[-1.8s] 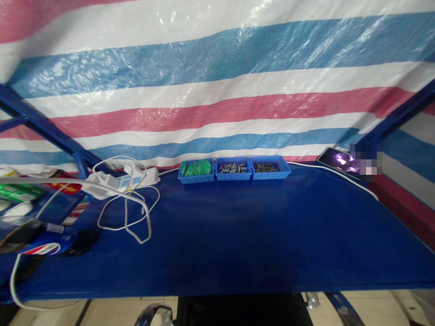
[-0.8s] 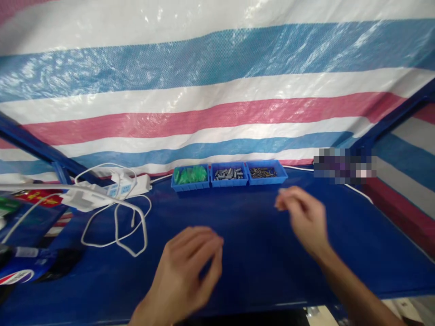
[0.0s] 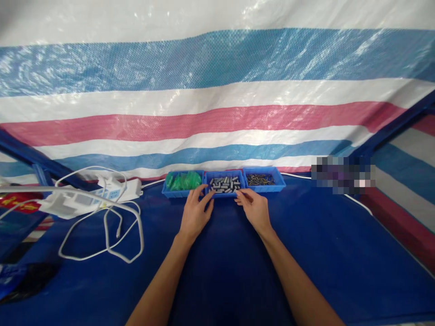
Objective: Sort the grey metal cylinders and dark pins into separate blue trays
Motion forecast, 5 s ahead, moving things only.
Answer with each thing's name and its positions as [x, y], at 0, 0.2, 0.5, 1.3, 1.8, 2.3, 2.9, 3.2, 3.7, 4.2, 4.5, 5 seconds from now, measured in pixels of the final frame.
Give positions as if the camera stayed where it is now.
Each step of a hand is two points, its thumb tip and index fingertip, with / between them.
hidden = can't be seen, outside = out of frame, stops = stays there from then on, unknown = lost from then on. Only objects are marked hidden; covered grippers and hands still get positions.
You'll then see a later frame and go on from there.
blue plastic tray: [225, 184] [225, 184] [225, 189] [228, 190] [227, 193] [228, 187] [223, 181] stops
blue plastic tray: [263, 179] [263, 179] [263, 179] [263, 179] [263, 179] [263, 179] [263, 179] [263, 179] [263, 182] [278, 180] [241, 195] [198, 200]
left hand: [210, 197]/[215, 189] [213, 197]/[220, 195] [213, 202]/[217, 205] [233, 213]/[236, 207] [234, 216]/[238, 204] [222, 209]/[225, 205] [224, 213]/[222, 204] [216, 214]/[215, 212] [229, 218]/[234, 216] [243, 221]/[248, 214] [240, 221]/[219, 184] [206, 211]/[194, 185]
right hand: [238, 191]/[236, 192] [239, 194]/[239, 192] [244, 194]/[246, 189] [245, 201]/[244, 201] [246, 203]/[245, 207] [246, 199]/[249, 203] [238, 179]/[246, 182] [239, 171]/[242, 168] [260, 192]/[268, 190] [272, 190]/[281, 190] [244, 207]/[252, 204] [231, 210]/[241, 195]

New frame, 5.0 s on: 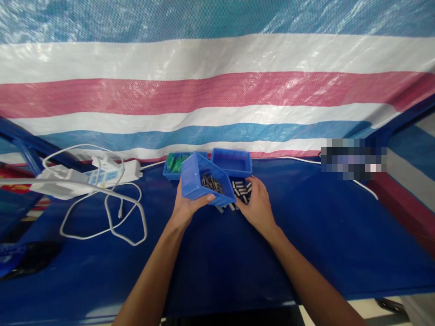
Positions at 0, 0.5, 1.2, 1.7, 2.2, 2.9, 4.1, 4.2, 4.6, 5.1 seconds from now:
blue plastic tray: [207, 181] [222, 183] [242, 170] [263, 165] [280, 164] [271, 161] stops
blue plastic tray: [175, 166] [175, 166] [175, 166] [175, 166] [175, 166] [175, 166] [169, 166] [169, 183] [188, 182] [246, 178]
left hand: [213, 194]/[198, 168] [234, 199]/[217, 168] [250, 188]/[233, 152] [220, 151]/[225, 150] [230, 172]/[239, 169] [230, 173]/[238, 169] [174, 186]/[186, 170] [163, 191]/[181, 167] [210, 201]/[175, 158] [244, 198]/[237, 155]
right hand: [236, 194]/[246, 179] [250, 185]/[250, 173] [246, 200]/[244, 187] [270, 176]/[266, 174] [285, 173]/[277, 170] [274, 173]/[268, 167] [189, 181]/[189, 181] [191, 199]/[189, 195] [193, 214]/[195, 177] [252, 195]/[237, 187]

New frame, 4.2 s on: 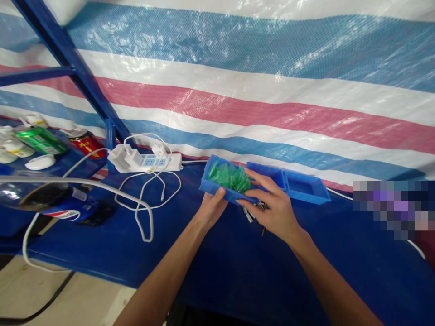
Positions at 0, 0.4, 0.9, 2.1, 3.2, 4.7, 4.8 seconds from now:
blue plastic tray: [228, 180] [256, 186] [297, 196] [211, 172] [231, 168] stops
left hand: [224, 186]/[229, 169] [262, 205]/[231, 161] [282, 213]/[282, 171] [189, 164]/[192, 155] [248, 181]/[249, 168] [249, 189]/[252, 190] [249, 189]/[252, 190]
right hand: [243, 200]/[242, 195] [252, 212]/[256, 182] [294, 211]/[276, 200] [217, 189]/[221, 200] [297, 179]/[292, 174] [291, 200]/[302, 216] [291, 198]/[299, 214]

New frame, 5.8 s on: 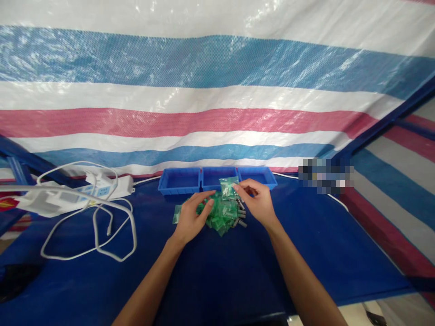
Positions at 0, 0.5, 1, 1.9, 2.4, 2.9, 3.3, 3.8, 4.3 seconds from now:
small green plastic bag: [229, 187] [220, 202] [181, 183] [181, 183] [181, 183] [181, 183] hidden hidden hidden
small green plastic bag: hidden hidden hidden [210, 198] [219, 200] [218, 201] [183, 181] stops
left hand: [212, 202]/[216, 194] [219, 208]/[214, 217] [189, 186]/[191, 185] [203, 197]/[209, 189] [221, 207]/[220, 205] [219, 205]/[217, 213] [190, 186]/[192, 186] [200, 190]/[204, 192] [217, 205]/[216, 209]
right hand: [235, 186]/[236, 194] [226, 202]/[227, 199] [237, 196]/[235, 193] [235, 197]/[232, 194] [226, 201]/[227, 199] [227, 200]/[227, 198] [226, 202]/[223, 203] [231, 201]/[222, 194] [226, 204]/[227, 197]

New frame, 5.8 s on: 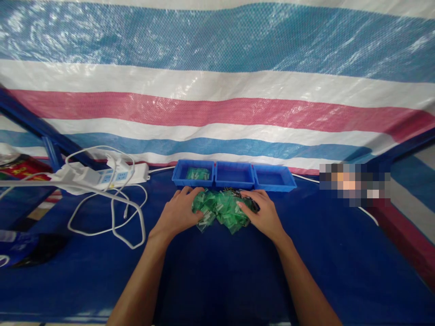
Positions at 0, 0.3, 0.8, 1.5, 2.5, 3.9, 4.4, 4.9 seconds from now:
small green plastic bag: hidden [188, 191] [225, 204] [233, 196] [198, 174] hidden hidden hidden
small green plastic bag: hidden hidden hidden hidden [206, 199] [208, 196] [214, 190] [224, 205]
left hand: [198, 211]/[204, 190] [192, 193]/[195, 177] [227, 198]/[223, 187] [231, 201]/[228, 209] [209, 200]/[211, 192] [206, 201]/[207, 193] [213, 192]/[211, 189] [230, 210]/[227, 211]
right hand: [240, 204]/[239, 194] [244, 200]/[242, 194] [230, 211]/[230, 209] [242, 202]/[240, 207] [244, 199]/[240, 204] unknown

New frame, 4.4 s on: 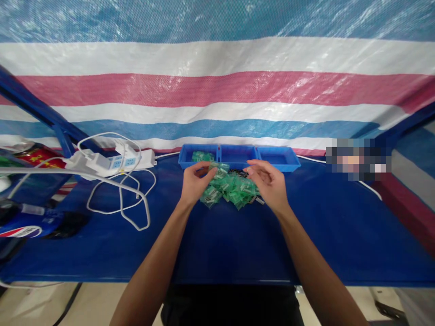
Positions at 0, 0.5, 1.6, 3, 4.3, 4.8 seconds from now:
small green plastic bag: [219, 170] [229, 183] [204, 156] hidden hidden hidden
small green plastic bag: hidden hidden hidden [235, 181] [203, 155] [203, 155]
left hand: [219, 170]/[216, 168] [236, 184]/[233, 187] [215, 199]/[215, 179] [233, 177]/[230, 169] [219, 187]/[220, 176] [210, 176]/[215, 169]
right hand: [247, 171]/[248, 164] [237, 178]/[240, 170] [255, 175]/[250, 173] [241, 181]/[242, 178] [252, 170]/[248, 175] [252, 170]/[247, 176]

